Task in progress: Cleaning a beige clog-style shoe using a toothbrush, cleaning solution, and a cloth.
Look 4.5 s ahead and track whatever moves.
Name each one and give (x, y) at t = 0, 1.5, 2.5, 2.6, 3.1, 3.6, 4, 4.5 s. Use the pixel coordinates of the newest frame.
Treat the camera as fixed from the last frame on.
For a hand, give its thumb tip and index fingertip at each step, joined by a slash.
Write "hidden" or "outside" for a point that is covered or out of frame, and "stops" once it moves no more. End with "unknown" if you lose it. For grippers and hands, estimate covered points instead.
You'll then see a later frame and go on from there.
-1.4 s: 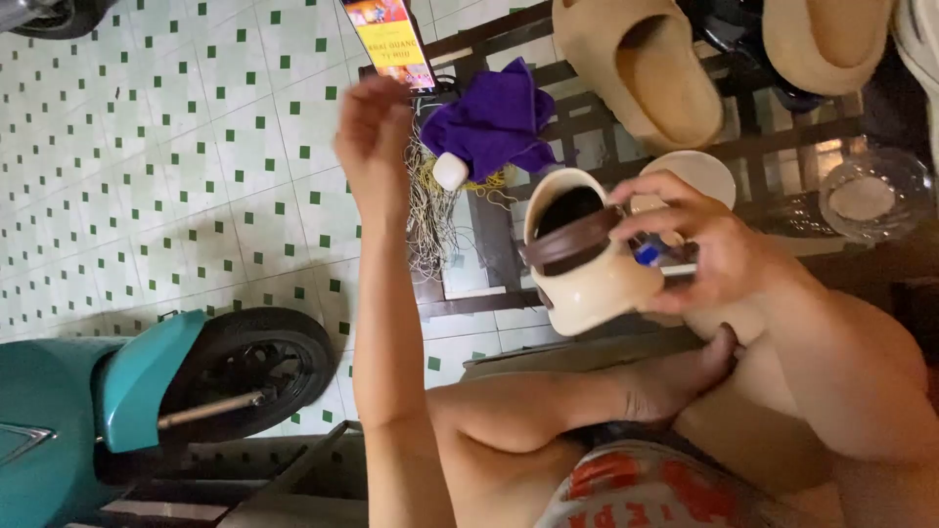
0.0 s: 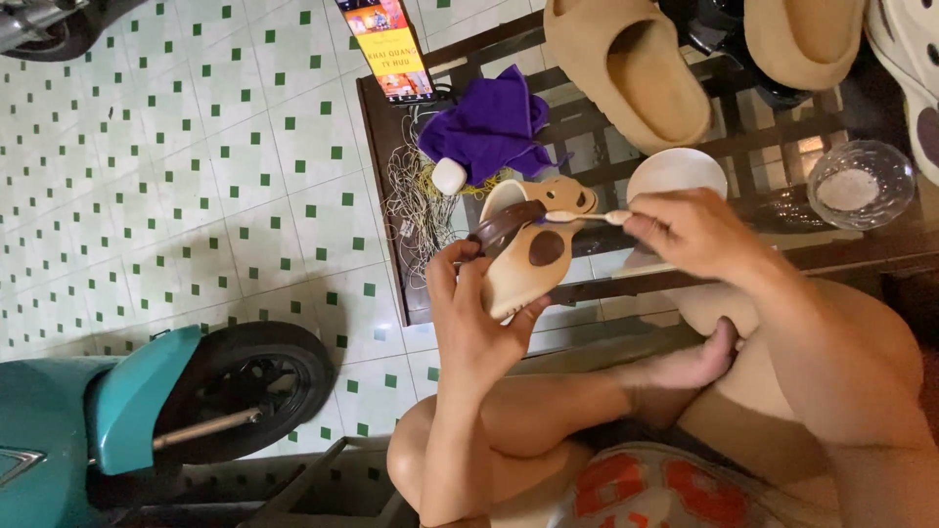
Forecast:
beige clog with brown strap: (528, 246) (513, 228) (529, 241) (524, 239) (515, 235) (519, 249) (528, 249) (515, 243)
toothbrush: (594, 217) (609, 159) (604, 171) (610, 162) (575, 217) (614, 160) (623, 153) (584, 240)
left hand: (546, 296)/(495, 271) (538, 312)/(480, 313) (523, 319)/(492, 324) (521, 321)/(487, 326) (514, 311)/(475, 309) (513, 324)/(481, 326) (519, 325)/(487, 331) (514, 311)/(474, 314)
right hand: (625, 217)/(640, 236) (640, 173)/(653, 172) (634, 189)/(649, 197) (642, 180)/(657, 186) (607, 222)/(621, 235) (637, 183)/(656, 187) (651, 174)/(670, 172) (612, 237)/(616, 245)

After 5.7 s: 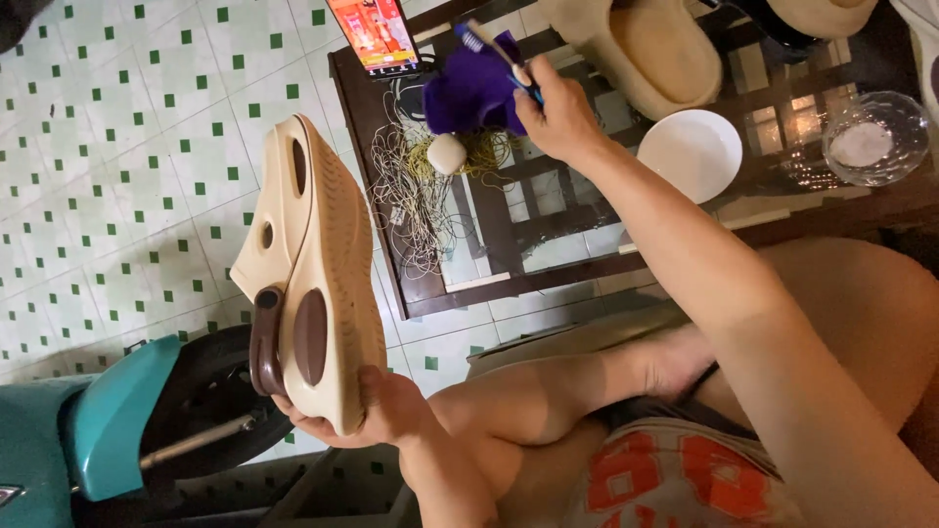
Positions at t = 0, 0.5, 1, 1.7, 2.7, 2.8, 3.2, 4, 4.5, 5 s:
beige clog with brown strap: (311, 271) (314, 273) (325, 269) (335, 269) (339, 263) (335, 267) (349, 263) (346, 262) (348, 262) (355, 259)
toothbrush: (502, 59) (614, 70) (539, 129) (483, 150) (491, 227) (519, 202) (524, 104) (509, 218) (538, 231) (540, 219)
purple cloth: (472, 88) (556, 154) (550, 165) (514, 184) (557, 219) (584, 202) (597, 125) (573, 217) (584, 239) (589, 227)
left hand: (347, 376)/(278, 397) (364, 372)/(284, 408) (367, 368)/(288, 389) (385, 339)/(340, 372) (380, 364)/(297, 384) (377, 362)/(295, 394) (393, 367)/(300, 380) (393, 361)/(315, 380) (405, 353)/(343, 369) (397, 366)/(304, 379)
right hand: (518, 93)/(528, 91) (597, 103)/(608, 104) (549, 171)/(568, 154) (507, 182)/(508, 163) (506, 240)/(521, 227) (540, 219)/(551, 203) (546, 129)/(561, 117) (533, 233)/(543, 218) (557, 247)/(568, 235) (559, 241)/(585, 204)

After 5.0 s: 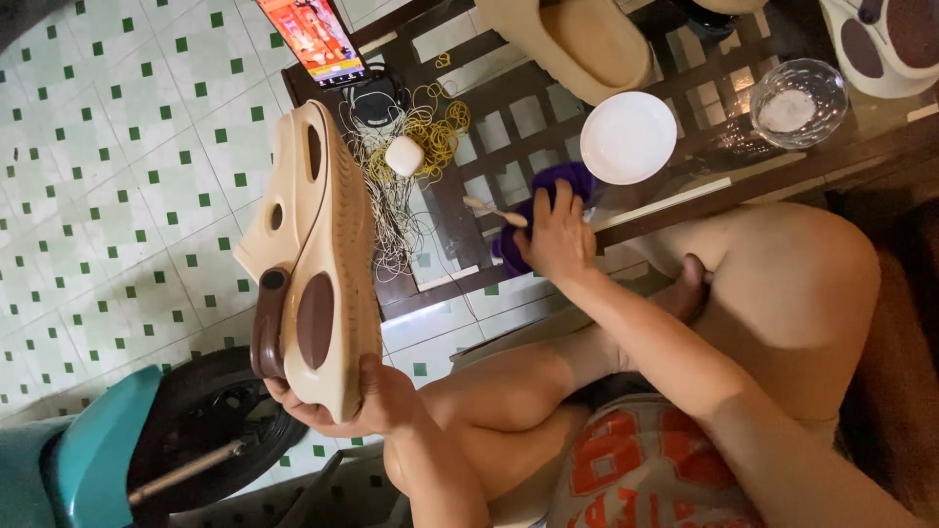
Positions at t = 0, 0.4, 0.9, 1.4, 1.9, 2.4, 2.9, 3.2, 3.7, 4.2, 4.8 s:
beige clog with brown strap: (311, 261) (314, 257) (321, 253) (325, 251) (330, 256) (333, 252) (321, 259) (319, 263) (312, 266) (322, 259) (329, 263)
toothbrush: (500, 213) (485, 132) (453, 103) (463, 106) (503, 103) (485, 128) (495, 123) (472, 219) (475, 168) (493, 287) (612, 226)
purple cloth: (540, 213) (537, 139) (507, 105) (514, 113) (549, 131) (546, 134) (540, 147) (522, 213) (523, 160) (521, 256) (658, 238)
left hand: (360, 360)/(269, 381) (364, 356)/(270, 376) (356, 357)/(281, 366) (367, 345)/(280, 369) (373, 355)/(280, 369) (373, 347)/(283, 364) (368, 358)/(279, 375) (359, 364)/(278, 391) (350, 362)/(273, 385) (360, 358)/(282, 383) (363, 364)/(283, 386)
right hand: (521, 232)/(541, 194) (507, 161)/(533, 116) (490, 129)/(489, 88) (498, 138)/(505, 93) (523, 151)/(551, 115) (506, 162)/(548, 95) (518, 158)/(563, 112) (494, 242)/(526, 183) (513, 192)/(506, 127) (537, 274)/(490, 245) (640, 253)/(637, 203)

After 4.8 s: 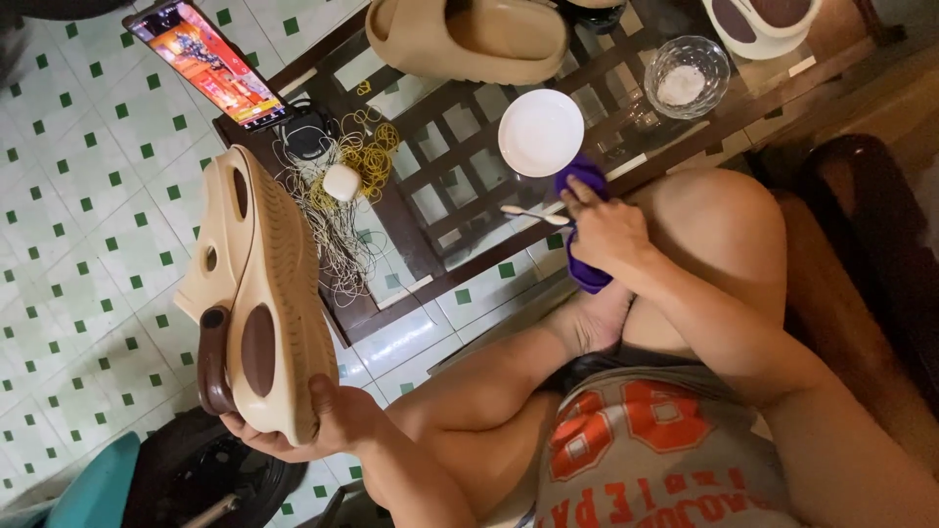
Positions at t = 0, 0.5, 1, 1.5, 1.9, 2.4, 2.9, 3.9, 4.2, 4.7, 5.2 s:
beige clog with brown strap: (257, 293) (261, 290) (256, 286) (311, 264) (323, 259) (343, 257) (341, 259) (343, 254) (351, 245) stops
toothbrush: (540, 216) (516, 261) (407, 189) (469, 185) (477, 187) stops
purple cloth: (584, 220) (562, 237) (452, 160) (465, 173) stops
left hand: (305, 384)/(226, 418) (315, 375)/(254, 394) (308, 361)/(247, 378) (358, 342)/(322, 364) (371, 333)/(323, 351) (385, 327)/(352, 358) (385, 331)/(348, 357) (395, 319)/(341, 344) (398, 308)/(347, 330) (401, 303)/(357, 318) (401, 303)/(356, 325)
right hand: (572, 237)/(563, 191) (561, 263)/(554, 216) (459, 204)/(443, 156) (508, 202)/(498, 175) (690, 93)/(689, 77) (685, 93)/(692, 92) (683, 107)/(693, 98) (649, 101)/(650, 116) (756, 441)/(773, 440) unknown

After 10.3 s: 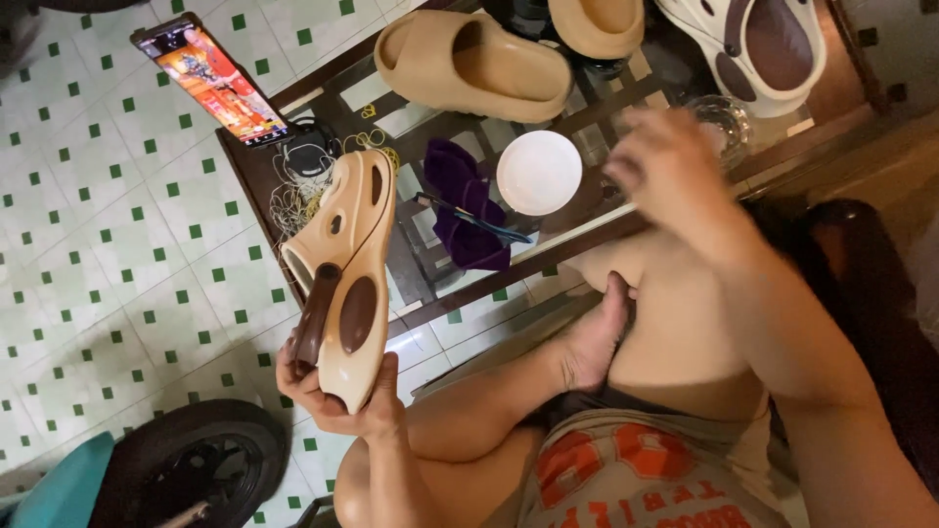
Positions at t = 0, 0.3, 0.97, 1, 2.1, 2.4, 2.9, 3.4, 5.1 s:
beige clog with brown strap: (343, 279) (342, 281) (371, 276) (372, 276) (439, 296) (443, 290) (412, 254) (389, 283) (451, 281)
toothbrush: (474, 219) (455, 213) (465, 221) (464, 221) (473, 226) (433, 260) (441, 303) (451, 208) (307, 436)
purple cloth: (464, 204) (464, 204) (464, 204) (464, 204) (464, 204) (464, 204) (464, 204) (454, 186) (383, 294)
left hand: (381, 347)/(337, 373) (386, 345)/(336, 369) (412, 333)/(363, 340) (413, 331)/(364, 339) (444, 386)/(449, 355) (472, 381)/(466, 354) (406, 305)/(432, 296) (374, 338)/(369, 310) (428, 342)/(428, 339)
right hand: (611, 168)/(622, 147) (476, 248)/(481, 242) (460, 243)/(468, 254) (460, 242)/(469, 253) (465, 261)/(481, 233) (459, 299)/(446, 245) (454, 313)/(449, 268) (456, 246)/(464, 188) (357, 406)/(349, 375)

